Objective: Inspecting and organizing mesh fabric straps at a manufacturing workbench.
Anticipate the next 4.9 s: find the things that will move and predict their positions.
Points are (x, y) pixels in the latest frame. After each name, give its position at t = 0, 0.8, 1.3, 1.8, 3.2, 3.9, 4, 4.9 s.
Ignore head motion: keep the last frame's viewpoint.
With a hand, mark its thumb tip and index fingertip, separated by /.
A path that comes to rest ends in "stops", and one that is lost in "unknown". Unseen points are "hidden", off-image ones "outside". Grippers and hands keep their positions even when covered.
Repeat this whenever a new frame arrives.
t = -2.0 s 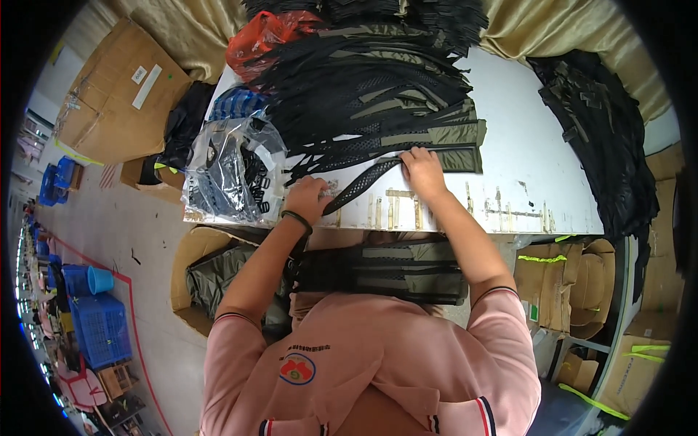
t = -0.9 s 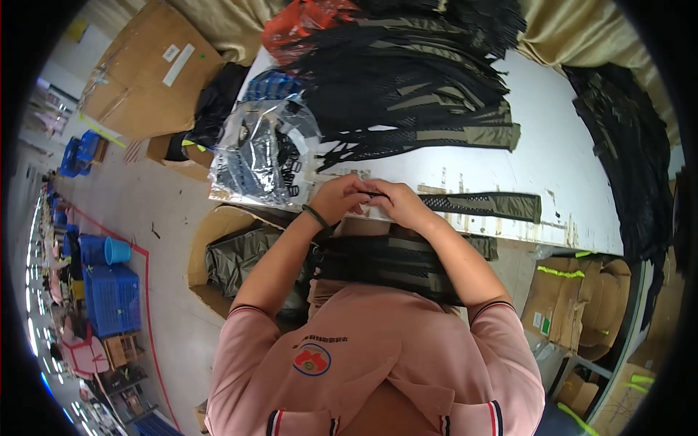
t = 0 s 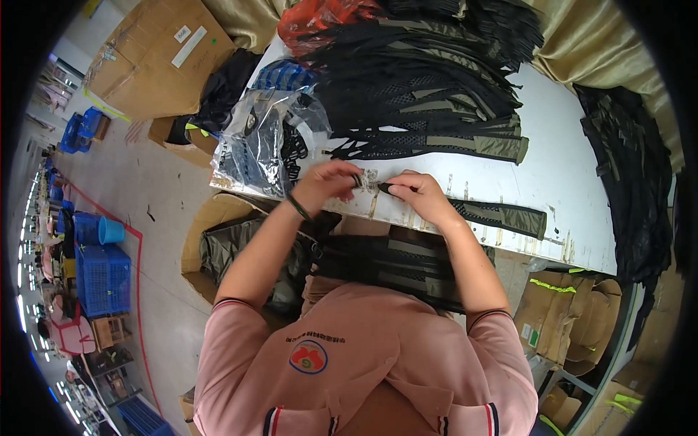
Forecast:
olive and black mesh strap: (469, 211) (473, 217) (470, 216) (472, 219) (471, 209) (475, 211) (474, 210) (407, 255)
black plastic buckle: (357, 180) (389, 205) (387, 207) (392, 206) (404, 201) (405, 206) (407, 204) hidden
left hand: (350, 179)/(355, 174) (384, 203)/(392, 195) (384, 202)/(392, 196) (386, 201)/(394, 193) (399, 197)/(396, 195) (407, 220)/(406, 199) (403, 216)/(405, 202) (343, 207)/(341, 183)
right hand: (392, 191)/(389, 188) (397, 214)/(393, 213) (397, 211)/(394, 206) (399, 211)/(397, 206) (403, 211)/(414, 204) (415, 202)/(422, 197) (420, 200)/(415, 194) (456, 145)/(456, 136)

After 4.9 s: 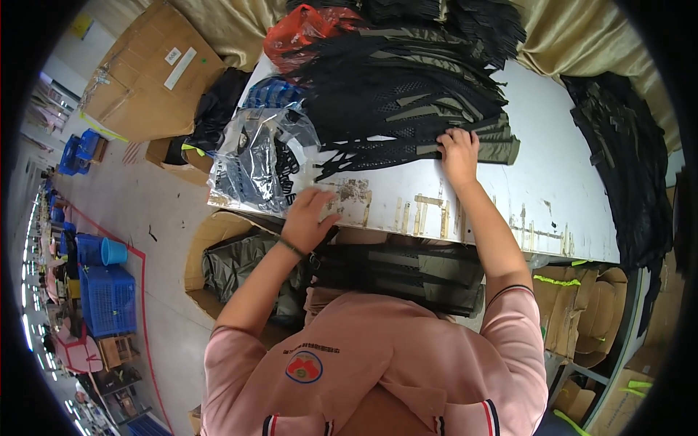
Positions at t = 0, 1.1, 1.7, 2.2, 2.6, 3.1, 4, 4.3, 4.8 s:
olive and black mesh strap: (431, 150) (453, 204) (449, 208) (452, 208) (453, 208) (463, 218) stops
black plastic buckle: hidden hidden hidden hidden (290, 170) (365, 199) (382, 216) stops
left hand: (336, 219)/(332, 195) (370, 207)/(367, 201) (289, 187)/(284, 177) (293, 186)/(289, 175) (289, 179)/(287, 171) (365, 203)/(367, 198) (377, 214)/(382, 207) stops
right hand: (444, 148)/(443, 139) (380, 213)/(374, 186) (373, 207)/(371, 203) (376, 211)/(374, 206) (376, 206)/(376, 201) (392, 204)/(388, 204) (393, 218)/(391, 217) (393, 222)/(390, 220) (392, 225)/(393, 218)

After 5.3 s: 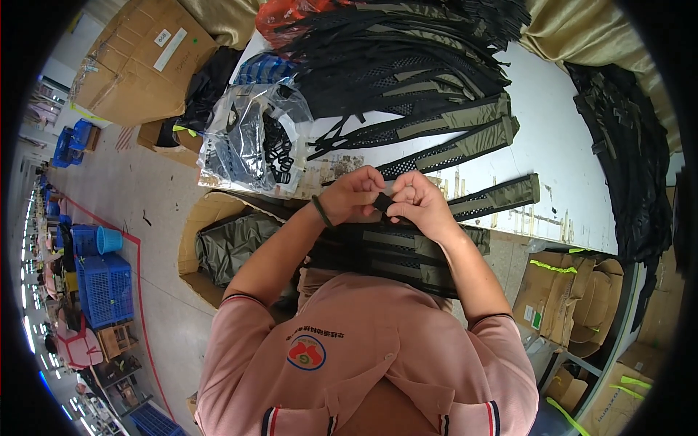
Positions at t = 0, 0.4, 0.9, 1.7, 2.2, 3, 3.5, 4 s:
olive and black mesh strap: (465, 206) (467, 198) (463, 193) (462, 192) (400, 250) hidden hidden hidden
olive and black mesh strap: (435, 158) (435, 158) (435, 158) (435, 158) (432, 163) (452, 196) stops
black plastic buckle: (382, 202) (388, 193) (396, 195) (398, 209) hidden hidden hidden hidden
left hand: (378, 195)/(381, 188) (384, 185)/(386, 183) (392, 187)/(387, 187) (394, 214)/(400, 206) (328, 214)/(319, 190) (358, 191)/(361, 185) (358, 195)/(355, 190) (290, 164)/(281, 153)
right hand: (391, 207)/(390, 202) (396, 198)/(393, 194) (396, 200)/(407, 192) (402, 199)/(400, 203) (432, 181)/(444, 156) (376, 198)/(376, 187) (370, 200)/(367, 194) (369, 198)/(367, 194)

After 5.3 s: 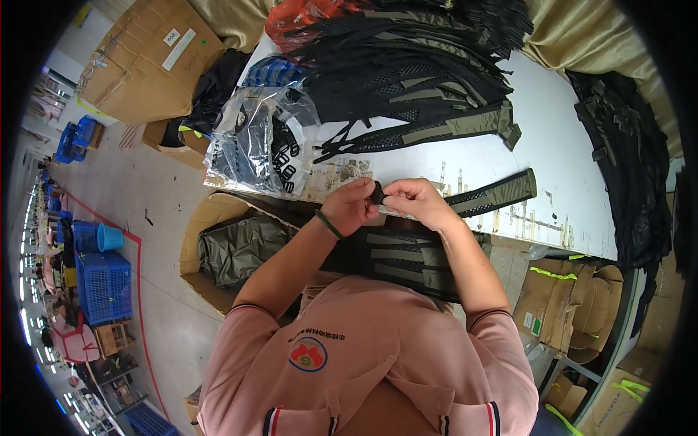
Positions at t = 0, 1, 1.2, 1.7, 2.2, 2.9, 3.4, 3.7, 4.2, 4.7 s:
olive and black mesh strap: (464, 204) (458, 193) (458, 193) (464, 193) (403, 250) hidden hidden hidden hidden hidden
olive and black mesh strap: (417, 132) (417, 132) (417, 132) (417, 132) (421, 144) (431, 177) (434, 179) (436, 186) (436, 188) (438, 193)
black plastic buckle: (376, 194) (392, 195) (396, 199) (398, 209) hidden hidden hidden hidden hidden hidden
left hand: (371, 185)/(375, 190) (389, 181)/(385, 182) (395, 195)/(392, 189) (399, 222)/(401, 209) (309, 224)/(303, 208) (350, 173)/(353, 160) (335, 172)/(332, 164) (347, 186)/(347, 167) (345, 176)/(342, 174) (292, 178)/(286, 166)
right hand: (388, 200)/(382, 198) (394, 199)/(401, 191) (398, 195)/(409, 188) (404, 187)/(401, 192) (426, 170)/(439, 143) (455, 190)/(464, 175) (359, 174)/(359, 165) (361, 182)/(364, 178) (355, 187)/(355, 181) (355, 189)/(353, 184)

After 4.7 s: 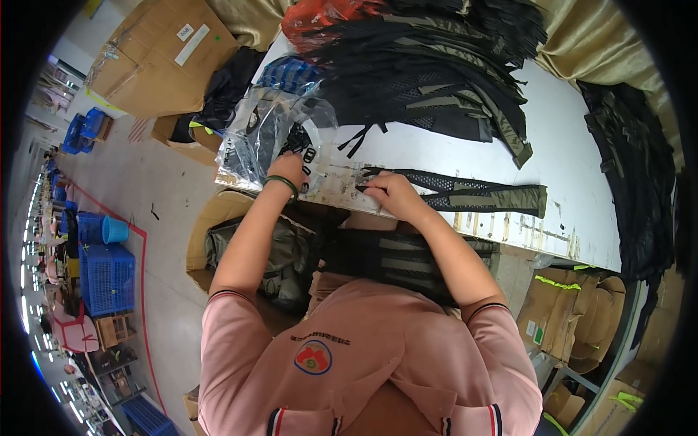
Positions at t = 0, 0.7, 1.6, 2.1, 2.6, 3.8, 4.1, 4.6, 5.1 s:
olive and black mesh strap: (453, 202) (470, 204) (472, 204) (477, 209) (474, 207) (476, 194) (477, 194) (449, 226) (441, 233)
olive and black mesh strap: (447, 183) (447, 183) (447, 183) (447, 183) (447, 183) (447, 183) (447, 183) (458, 184) (479, 199)
black plastic buckle: (303, 159) (372, 190) (386, 196) (390, 208) (389, 201) (408, 201) (407, 198) (369, 239) hidden
left hand: (306, 179)/(300, 167) (365, 189)/(369, 180) (379, 191)/(385, 185) (386, 199)/(392, 195) (383, 192)/(388, 188) (409, 212)/(409, 196) (404, 209)/(406, 201) (363, 240)/(371, 236) (400, 190)/(406, 172)
right hand: (369, 194)/(368, 188) (391, 189)/(387, 193) (399, 203)/(397, 201) (395, 212)/(399, 221) (398, 206)/(399, 202) (412, 196)/(426, 193) (417, 193)/(410, 191) (447, 190)/(453, 187) (416, 182)/(417, 176)

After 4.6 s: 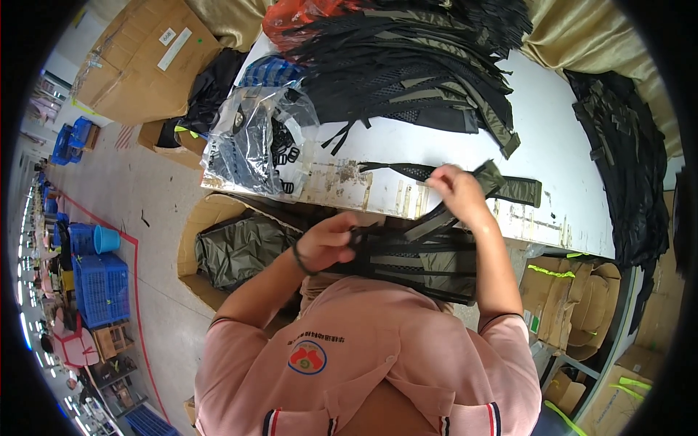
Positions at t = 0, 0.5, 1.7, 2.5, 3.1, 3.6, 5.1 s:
olive and black mesh strap: (436, 219) (428, 230) stops
olive and black mesh strap: (442, 177) (464, 189) (466, 184) (460, 186) (466, 188) stops
black plastic buckle: hidden hidden hidden (302, 146) (328, 160) (378, 192) (384, 190)
left hand: (350, 237)/(357, 233) (386, 185)/(391, 167) (372, 193)/(372, 184) (308, 150)/(303, 146) (318, 162)/(315, 162) (367, 188)/(369, 188) (380, 180)/(385, 181)
right hand: (433, 183)/(439, 180) (402, 177)/(403, 170) (398, 180)/(398, 180) (378, 185)/(377, 183) (380, 185)/(379, 186) (393, 197)/(387, 198) (396, 195)/(391, 190)

